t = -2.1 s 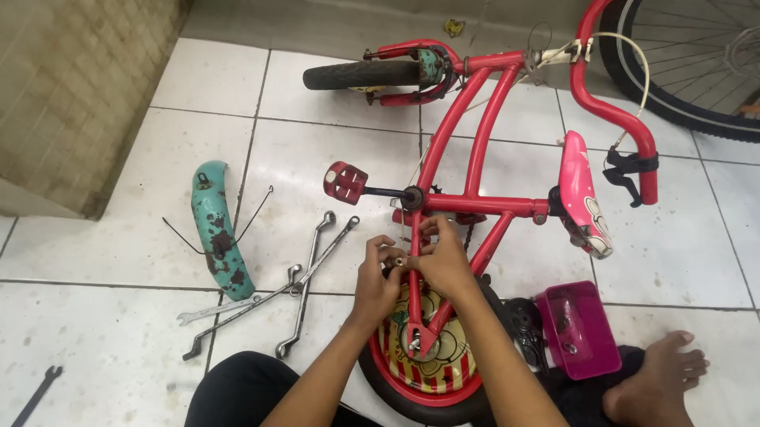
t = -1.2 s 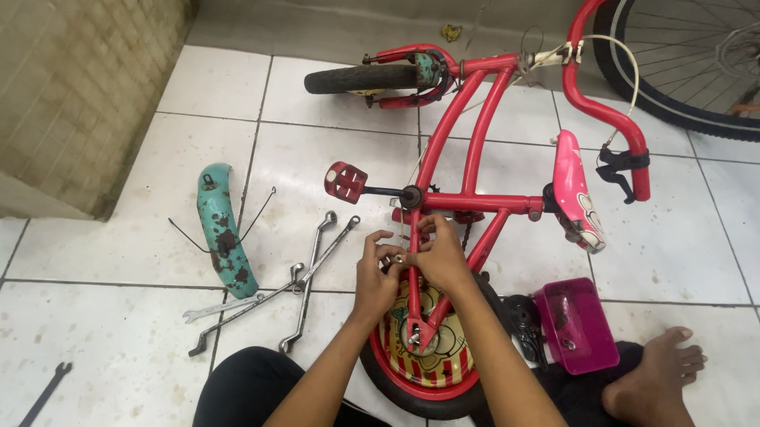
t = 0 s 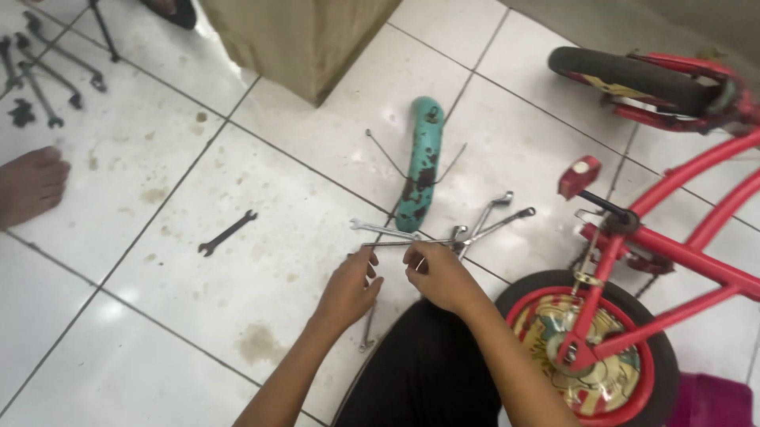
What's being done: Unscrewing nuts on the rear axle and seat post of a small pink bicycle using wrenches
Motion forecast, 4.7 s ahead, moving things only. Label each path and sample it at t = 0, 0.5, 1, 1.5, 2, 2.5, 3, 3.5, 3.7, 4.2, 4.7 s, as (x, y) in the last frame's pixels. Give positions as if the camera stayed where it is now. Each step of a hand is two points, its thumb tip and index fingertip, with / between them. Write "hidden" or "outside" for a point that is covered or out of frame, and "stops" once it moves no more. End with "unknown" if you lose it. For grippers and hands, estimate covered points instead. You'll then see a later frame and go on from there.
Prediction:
small silver combination wrench: (368, 325) (370, 281) (371, 233) (526, 254) (547, 260) (562, 265) (558, 254) (559, 260) (558, 265) (555, 257) (561, 265)
left hand: (379, 283)/(375, 265) (364, 284)/(364, 266) (358, 223)/(357, 206) (517, 251)/(522, 228) (533, 263)/(531, 267) (541, 262)/(540, 271) (542, 252)/(540, 263) (537, 255)/(538, 265) (540, 261)/(542, 270) (535, 253)/(537, 265) (546, 263)/(552, 269)
right hand: (410, 276)/(408, 267) (378, 287)/(381, 281) (386, 253)/(380, 254) (542, 268)/(538, 252) (586, 292)/(595, 272) (577, 287)/(585, 276) (576, 281)/(582, 276) (577, 281)/(579, 278) (577, 282)/(580, 278) (574, 286)/(580, 279) (578, 287)/(588, 279)

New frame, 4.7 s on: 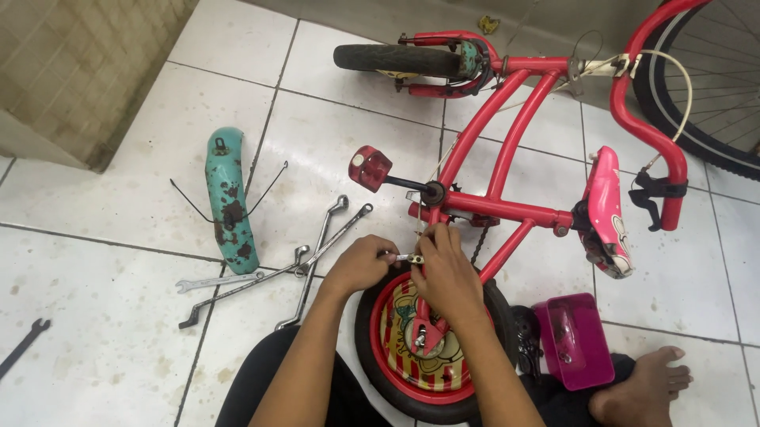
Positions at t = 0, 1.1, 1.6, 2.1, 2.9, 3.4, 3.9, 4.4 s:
left hand: (390, 257)/(399, 260) (391, 259)/(401, 262) (394, 258)/(399, 265) (387, 264)/(397, 269) (389, 268)/(388, 269) (394, 281)/(400, 270) (385, 266)/(398, 263) (384, 272)/(391, 269)

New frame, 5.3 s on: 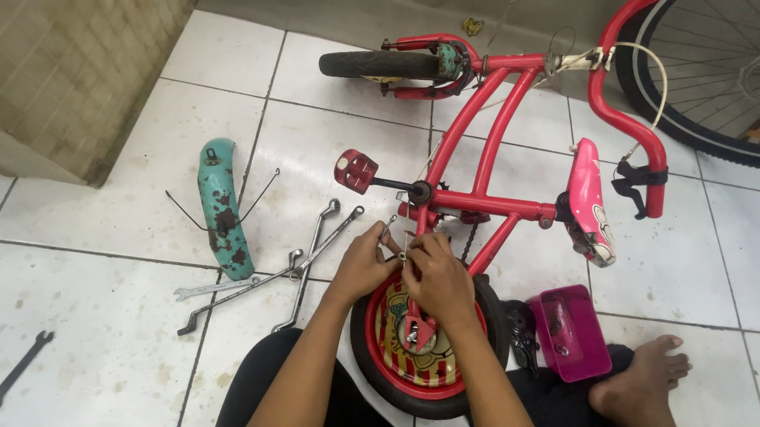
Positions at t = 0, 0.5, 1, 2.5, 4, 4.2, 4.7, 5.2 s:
small silver combination wrench: (385, 231) (378, 225) (384, 231) (373, 240) (375, 238) (374, 240) stops

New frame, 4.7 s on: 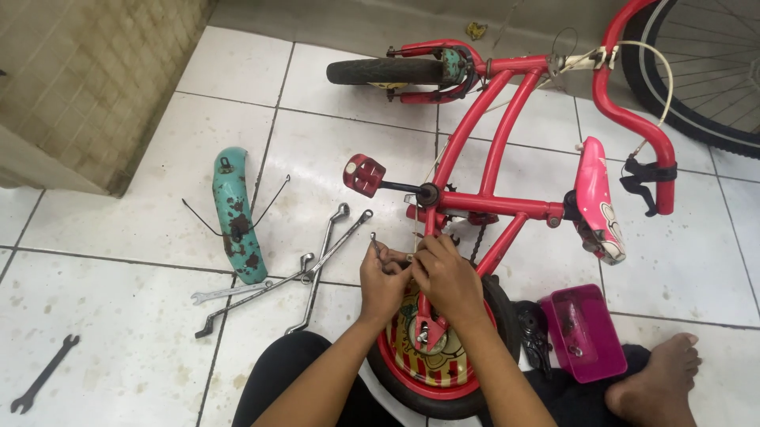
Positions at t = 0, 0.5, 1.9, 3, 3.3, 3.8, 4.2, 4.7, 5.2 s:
small silver combination wrench: (376, 248) (377, 245) (377, 247) (378, 239) (385, 237) (381, 240) (380, 249) (360, 250) (360, 257)
left hand: (412, 260)/(388, 259) (416, 260)/(389, 255) (413, 257)/(389, 255) (414, 260)/(386, 248) (414, 261)/(391, 247) (417, 261)/(389, 250) (417, 261)/(392, 258) (363, 258)/(356, 266) (362, 260)/(349, 258)

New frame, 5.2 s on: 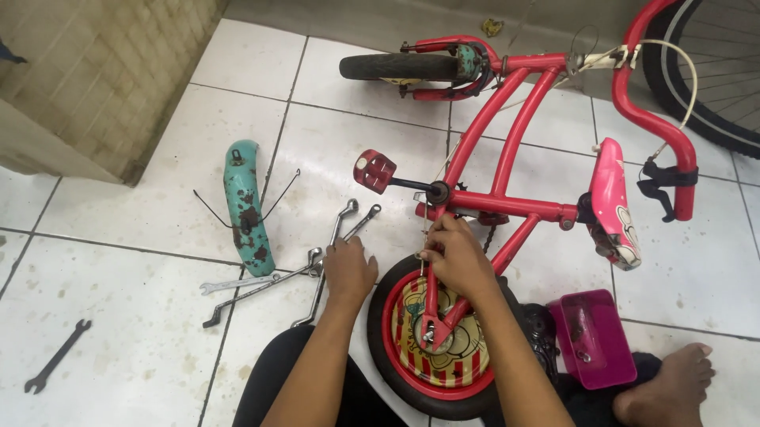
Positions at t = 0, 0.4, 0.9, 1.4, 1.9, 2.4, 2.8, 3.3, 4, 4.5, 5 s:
left hand: (372, 258)/(359, 255) (426, 264)/(423, 232) (426, 266)/(424, 234) (426, 263)/(409, 247) (428, 261)/(406, 262) (429, 260)/(408, 259) (430, 257)/(413, 244) (428, 264)/(413, 230) (426, 261)/(411, 246) (427, 263)/(409, 248) (426, 266)/(419, 251)

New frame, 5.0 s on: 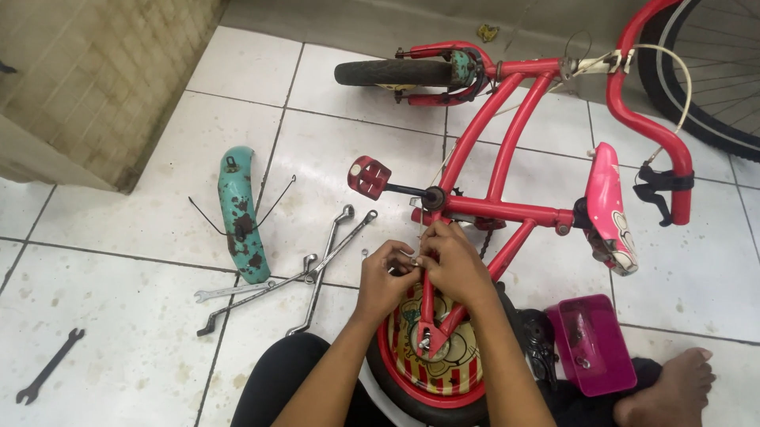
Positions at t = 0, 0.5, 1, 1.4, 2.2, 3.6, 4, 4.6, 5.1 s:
left hand: (421, 270)/(414, 254) (424, 270)/(418, 246) (422, 266)/(409, 258) (422, 268)/(412, 235) (424, 266)/(409, 259) (420, 264)/(404, 265) (374, 276)/(355, 255) (304, 279)/(298, 275) (306, 263)/(295, 256)
right hand: (420, 263)/(427, 263) (428, 258)/(426, 256) (423, 266)/(426, 263) (422, 264)/(426, 266) (424, 265)/(426, 263) (423, 261)/(426, 263) (419, 255)/(417, 254) (319, 287)/(339, 271) (346, 266)/(349, 266)

